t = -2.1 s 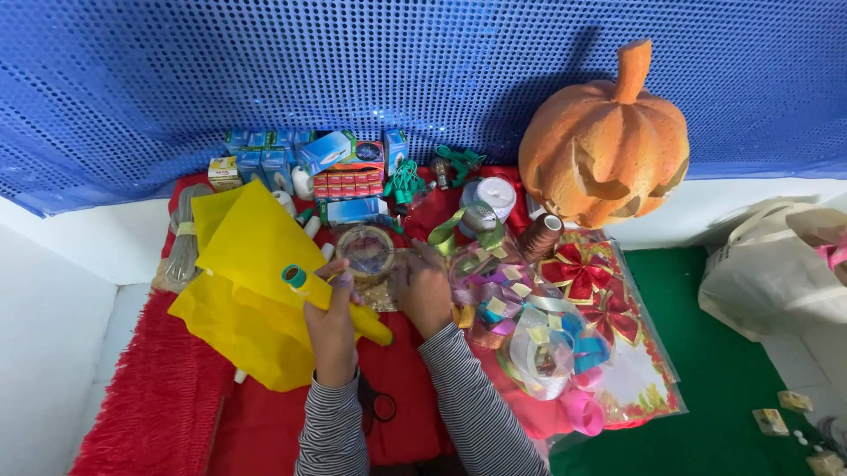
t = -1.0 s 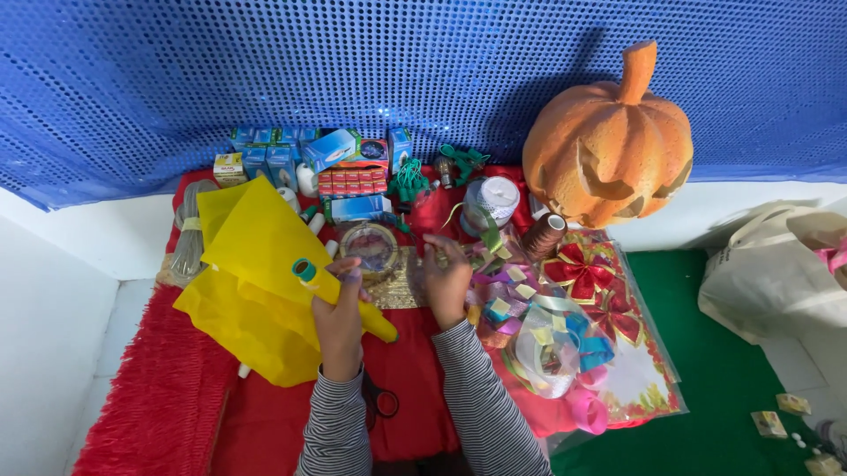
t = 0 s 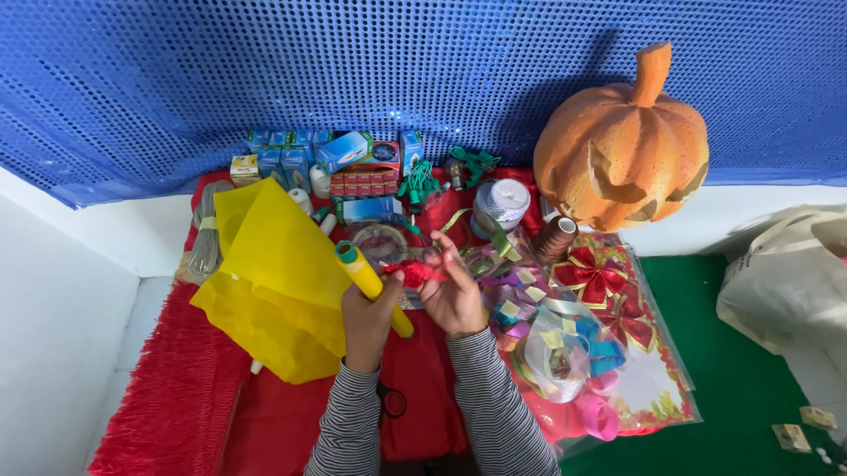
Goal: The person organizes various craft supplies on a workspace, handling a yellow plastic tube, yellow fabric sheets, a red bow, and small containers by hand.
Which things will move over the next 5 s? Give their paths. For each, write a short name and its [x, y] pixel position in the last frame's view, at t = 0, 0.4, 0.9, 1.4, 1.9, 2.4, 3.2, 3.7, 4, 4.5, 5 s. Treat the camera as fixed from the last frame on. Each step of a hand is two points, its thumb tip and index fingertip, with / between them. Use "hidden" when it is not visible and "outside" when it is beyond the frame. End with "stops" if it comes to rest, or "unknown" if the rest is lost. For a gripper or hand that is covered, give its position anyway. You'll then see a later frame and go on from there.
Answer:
small red fringe piece: [413, 274] [404, 282] [400, 280] [401, 279] [404, 274] [399, 276] [431, 261] [407, 285] [414, 282] [398, 286] [402, 284]
left hand: [400, 274]/[390, 268] [396, 274]/[387, 267] [386, 271]/[380, 265] [381, 271]/[371, 267] [385, 271]/[374, 266] [384, 269]/[376, 265] [401, 280]/[405, 271] [422, 280]/[402, 271] [417, 281]/[401, 275] [394, 271]/[386, 272] [392, 276]/[386, 269]
right hand: [447, 253]/[435, 233] [415, 269]/[408, 242] [418, 275]/[403, 254] [424, 279]/[412, 253] [428, 270]/[424, 244] [423, 265]/[414, 248] [453, 252]/[458, 226] [419, 272]/[418, 241] [417, 272]/[419, 233] [399, 290]/[405, 239] [414, 273]/[409, 253]

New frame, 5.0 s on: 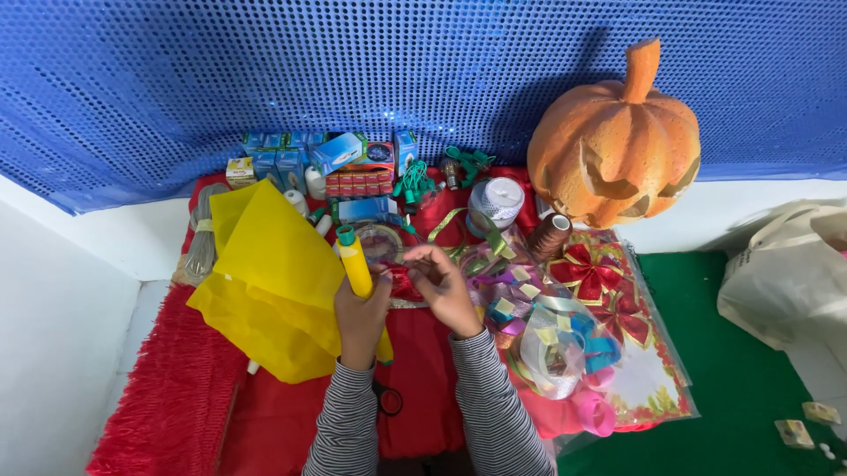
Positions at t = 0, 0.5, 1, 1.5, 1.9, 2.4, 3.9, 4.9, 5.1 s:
yellow tube with green socket: [361, 284] [356, 284] [383, 287] [378, 286] [369, 283] [365, 282] [351, 284] stops
small red fringe piece: [398, 283] [398, 280] [411, 286] [410, 284] [401, 280] [398, 282] [387, 279] [379, 278] [379, 278]
left hand: [388, 275]/[382, 268] [380, 282]/[376, 263] [422, 281]/[399, 261] [407, 278]/[400, 288] [390, 275]/[389, 284] [387, 274]/[386, 273] [372, 266]/[371, 271] [363, 262]/[363, 264] [363, 262]/[362, 263]
right hand: [410, 272]/[404, 252] [413, 273]/[401, 263] [414, 275]/[402, 253] [415, 272]/[411, 249] [425, 264]/[421, 265] [406, 273]/[404, 267] [413, 272]/[414, 275] [399, 280]/[388, 267] [400, 285]/[388, 268]

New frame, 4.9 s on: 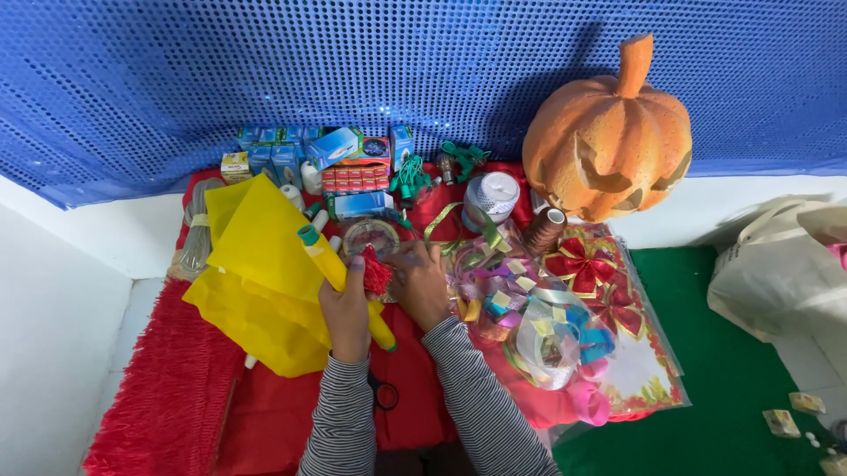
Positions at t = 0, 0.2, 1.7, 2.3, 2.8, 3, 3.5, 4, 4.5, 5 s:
yellow tube with green socket: [341, 282] [342, 281] [371, 279] [370, 287] [371, 290] [366, 290] [367, 291] [365, 292] [362, 291] [362, 285]
small red fringe piece: [376, 274] [376, 273] [409, 283] [425, 296] [407, 291] stops
left hand: [360, 258]/[360, 260] [360, 257]/[359, 259] [394, 271]/[390, 275] [354, 258]/[381, 249] [348, 265]/[390, 255] [341, 266]/[382, 256] [344, 265]/[382, 256] [344, 265]/[380, 258] [348, 258]/[363, 252] [348, 259]/[367, 250]
right hand: [395, 276]/[385, 263] [396, 281]/[384, 264] [403, 262]/[393, 252] [401, 269]/[402, 266] [395, 269]/[395, 260] [401, 266]/[400, 251] [411, 258]/[425, 260] [416, 253]/[432, 258] [428, 185]/[424, 171] [423, 216]/[412, 191]

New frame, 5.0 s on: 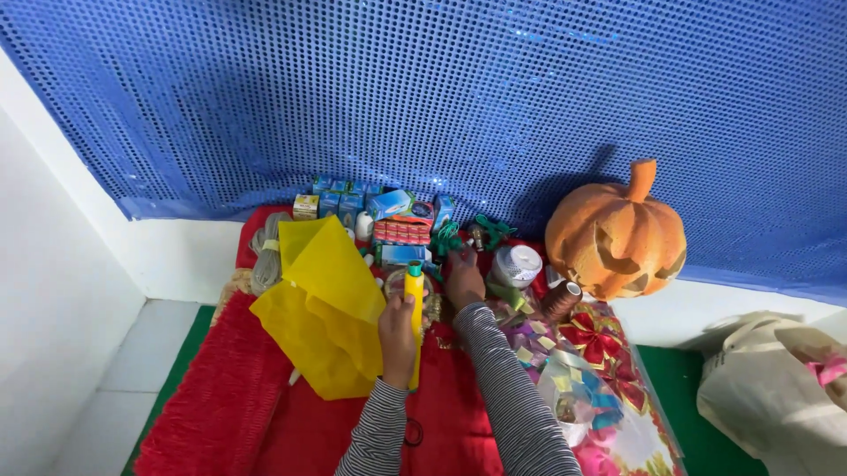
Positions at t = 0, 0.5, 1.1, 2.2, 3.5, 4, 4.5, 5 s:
yellow tube with green socket: [414, 320] [416, 323] [422, 319] [467, 325] [461, 326] [458, 335] [449, 348] [460, 341]
clear light bulb with white base: [459, 260] [464, 260] [505, 241] [563, 261] [517, 295] [511, 302] stops
yellow fabric sheets: [324, 307] [324, 307] [324, 307] [340, 307] [347, 295] stops
left hand: [410, 294]/[420, 291] [413, 296]/[422, 292] [422, 299]/[426, 296] [475, 332]/[462, 319] [460, 330]/[464, 340] [457, 332]/[471, 332] [448, 341]/[457, 347] [452, 327]/[468, 315]
right hand: [454, 275]/[447, 252] [452, 268]/[464, 265] [527, 250]/[521, 250] [602, 254]/[571, 240] [495, 300]/[474, 287] [484, 315]/[472, 304] [492, 321]/[480, 311] [485, 321]/[472, 307]

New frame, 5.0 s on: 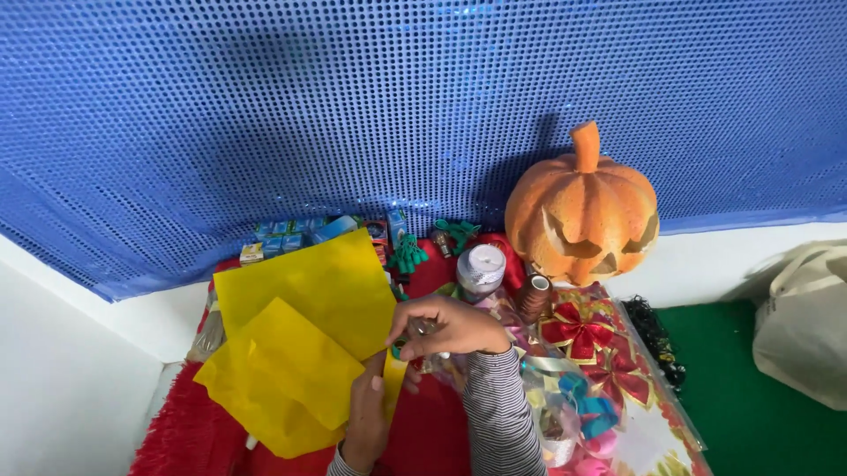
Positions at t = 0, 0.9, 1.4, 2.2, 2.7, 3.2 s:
yellow tube with green socket: [394, 378] [388, 401] [397, 396] stops
clear light bulb with white base: [426, 331] [432, 296] [421, 322] [413, 331] [406, 330] [398, 329]
left hand: [376, 368]/[408, 345] [394, 354]/[407, 396] [399, 354]/[416, 400] [399, 366]/[427, 399] [406, 373]/[427, 403] [406, 367]/[420, 400]
right hand: [403, 358]/[390, 344] [446, 247]/[424, 274] [437, 273]/[426, 305] [431, 283]/[417, 317] [419, 287]/[406, 318] [410, 292]/[393, 323]

